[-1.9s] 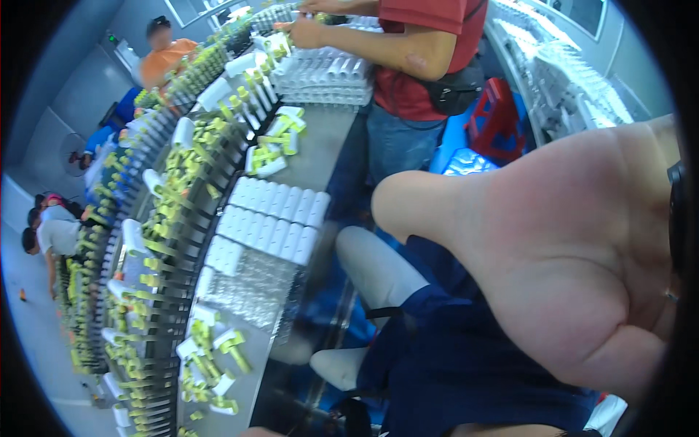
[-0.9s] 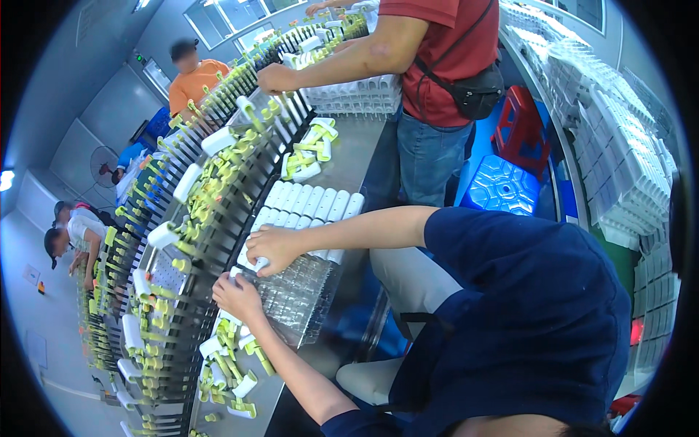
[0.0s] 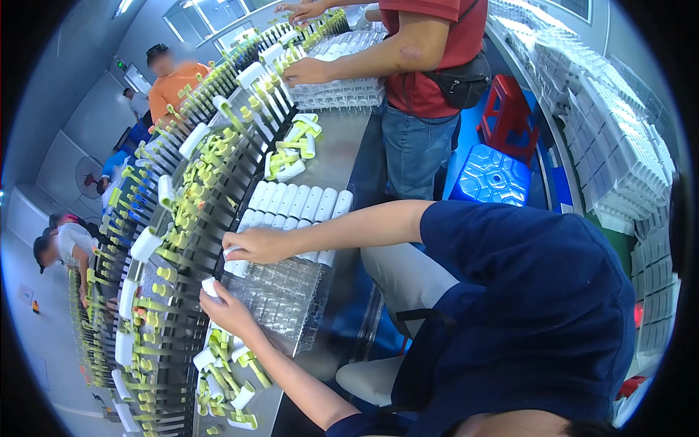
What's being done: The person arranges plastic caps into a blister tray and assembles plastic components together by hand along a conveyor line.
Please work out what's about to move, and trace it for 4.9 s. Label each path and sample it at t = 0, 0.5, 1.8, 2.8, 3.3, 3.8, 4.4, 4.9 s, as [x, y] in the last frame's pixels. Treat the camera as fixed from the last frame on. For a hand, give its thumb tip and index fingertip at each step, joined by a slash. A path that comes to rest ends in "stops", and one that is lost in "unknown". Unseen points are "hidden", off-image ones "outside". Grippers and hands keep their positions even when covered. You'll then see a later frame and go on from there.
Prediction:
white plastic cap: [233, 253] [239, 260] [246, 260] [246, 260] [235, 259] [238, 269] stops
right hand: [229, 264]/[229, 252] [232, 270]/[234, 257] outside [306, 434]/[278, 424] [236, 279]/[231, 261] [241, 287]/[234, 268] stops

